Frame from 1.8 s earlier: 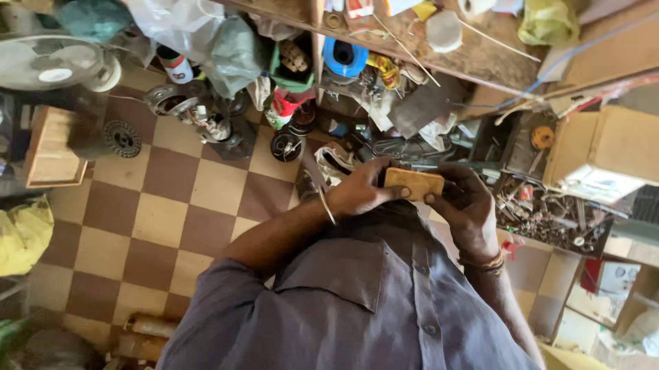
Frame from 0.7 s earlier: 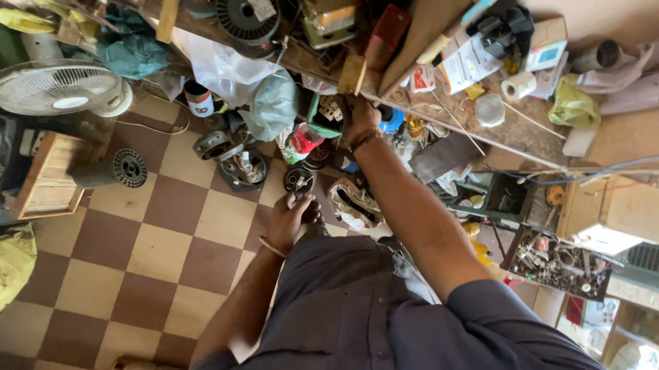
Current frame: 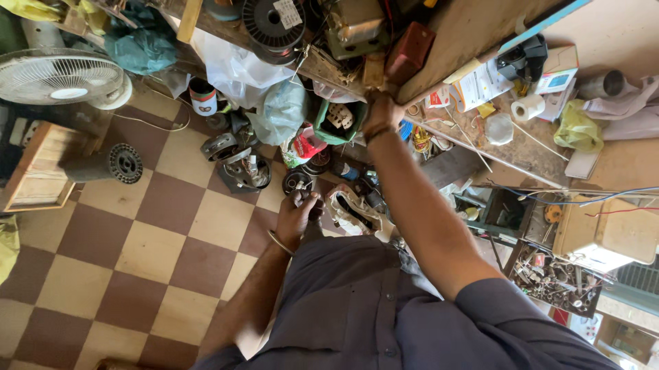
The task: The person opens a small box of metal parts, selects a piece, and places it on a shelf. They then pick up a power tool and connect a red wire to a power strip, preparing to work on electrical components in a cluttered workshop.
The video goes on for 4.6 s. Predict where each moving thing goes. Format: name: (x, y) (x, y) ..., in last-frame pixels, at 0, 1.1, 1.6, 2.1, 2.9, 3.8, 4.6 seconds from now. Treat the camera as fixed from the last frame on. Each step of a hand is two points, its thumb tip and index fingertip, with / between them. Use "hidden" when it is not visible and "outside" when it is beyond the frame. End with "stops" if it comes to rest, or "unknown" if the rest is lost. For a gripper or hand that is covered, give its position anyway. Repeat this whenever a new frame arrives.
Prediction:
small open box of hex keys and metal parts: hidden (329, 77) (340, 113) (377, 184) (493, 261) (471, 282) (472, 285)
left hand: (314, 194)/(317, 198) (314, 155)/(318, 158) (323, 86)/(345, 86) (386, 183)/(380, 162) (492, 255)/(500, 239) (462, 293)/(466, 263) (464, 295)/(472, 270)
right hand: (373, 83)/(382, 84) (320, 95)/(358, 83) (332, 136)/(362, 112) (371, 229)/(406, 188) (520, 286)/(535, 274) (513, 295)/(529, 283) (508, 303)/(528, 282)

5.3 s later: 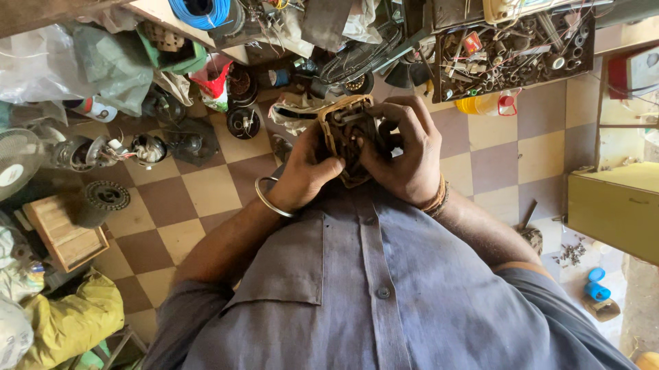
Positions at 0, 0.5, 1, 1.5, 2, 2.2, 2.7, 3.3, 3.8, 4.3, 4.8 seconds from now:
small open box of hex keys and metal parts: (350, 140) (345, 142) (346, 145) (348, 144) (345, 142) (345, 143) (340, 142) (347, 150) (342, 155) stops
small thin metal piece: hidden hidden hidden hidden hidden hidden (352, 154) (395, 142) (392, 136) (396, 131) (394, 143)
left hand: (340, 163)/(345, 116) (342, 136)/(343, 118) (337, 149)/(343, 128) (343, 166)/(339, 116) (341, 167)/(338, 115) (341, 166)/(334, 114) (335, 162)/(332, 117) (333, 173)/(341, 120) (329, 180)/(341, 124) stops
right hand: (365, 139)/(373, 106) (358, 148)/(367, 112) (363, 147)/(366, 134) (351, 153)/(355, 136) (350, 160)/(356, 146) (349, 162)/(354, 143) (362, 169)/(364, 155) (404, 149)/(410, 143) (398, 150)/(401, 111) (408, 139)/(402, 119) (404, 140)/(395, 139)

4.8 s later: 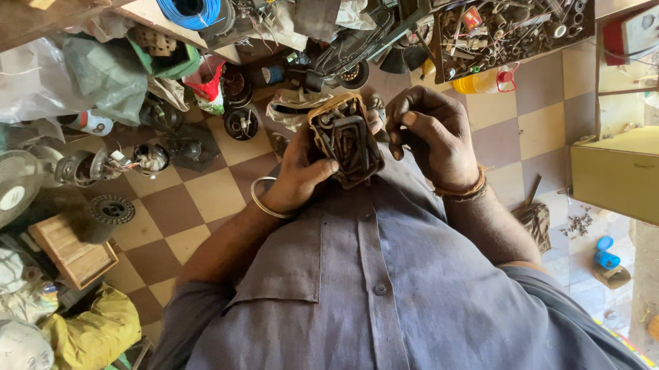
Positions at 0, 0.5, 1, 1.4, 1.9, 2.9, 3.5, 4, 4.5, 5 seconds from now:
left hand: (336, 164)/(339, 105) (332, 159)/(329, 109) (332, 159)/(327, 110) (338, 166)/(327, 111) (339, 171)/(331, 117) (336, 170)/(332, 115) (347, 166)/(337, 111) (339, 168)/(334, 116) stops
right hand: (410, 117)/(400, 117) (345, 143)/(323, 113) (356, 130)/(348, 121) (347, 145)/(327, 117) (342, 155)/(330, 129) (349, 161)/(348, 151) (364, 154)/(358, 144) (364, 158)/(375, 133) (354, 139)/(365, 132) (358, 163)/(360, 148)

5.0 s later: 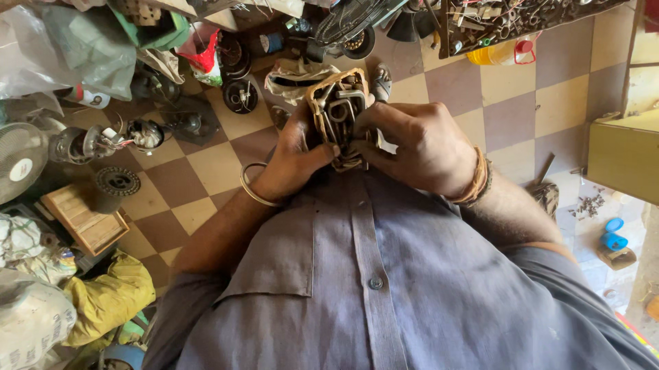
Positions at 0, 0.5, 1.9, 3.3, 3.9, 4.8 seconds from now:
right hand: (359, 144)/(361, 128) (357, 138)/(352, 123) (368, 128)/(365, 112) (378, 141)/(356, 129) (379, 150)/(361, 139) (380, 146)/(369, 139)

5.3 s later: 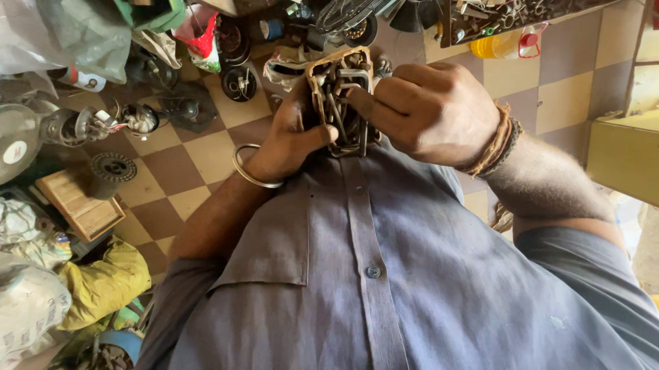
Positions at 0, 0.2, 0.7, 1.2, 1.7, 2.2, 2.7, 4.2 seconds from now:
small open box of hex keys and metal parts: (343, 101) (342, 99) (336, 88) (337, 89) (330, 87) (340, 94) (356, 105) (355, 105)
left hand: (335, 133)/(332, 68) (336, 133)/(337, 65) (338, 124)/(323, 59) (335, 123)/(327, 59) (331, 111)/(331, 45) (355, 94)/(361, 74) (358, 120)/(351, 72) (357, 130)/(357, 66)
right hand: (382, 116)/(353, 90) (398, 117)/(369, 103) (356, 129)/(366, 123) (355, 113)/(353, 95) (366, 114)/(362, 78) (357, 132)/(351, 112) (392, 87)/(391, 69) (402, 112)/(392, 87)

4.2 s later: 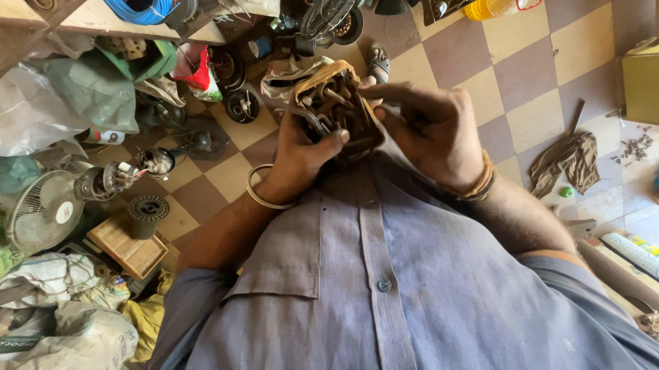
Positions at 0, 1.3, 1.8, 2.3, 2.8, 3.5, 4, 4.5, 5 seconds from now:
small open box of hex keys and metal parts: (338, 111) (344, 112) (341, 102) (327, 98) (315, 98) (90, 87) (9, 42) outside outside
left hand: (345, 135)/(330, 73) (269, 80)/(349, 68) (292, 116)/(267, 72) (267, 86)/(305, 61) (319, 100)/(304, 54) (83, 79)/(58, 61) outside outside outside
right hand: (383, 110)/(365, 87) (409, 86)/(401, 96) (337, 103)/(336, 86) (341, 76)/(335, 57) (305, 72)/(292, 51) (343, 51)/(347, 41) (367, 80)/(373, 72) (366, 80)/(372, 75) (355, 68)/(361, 58)

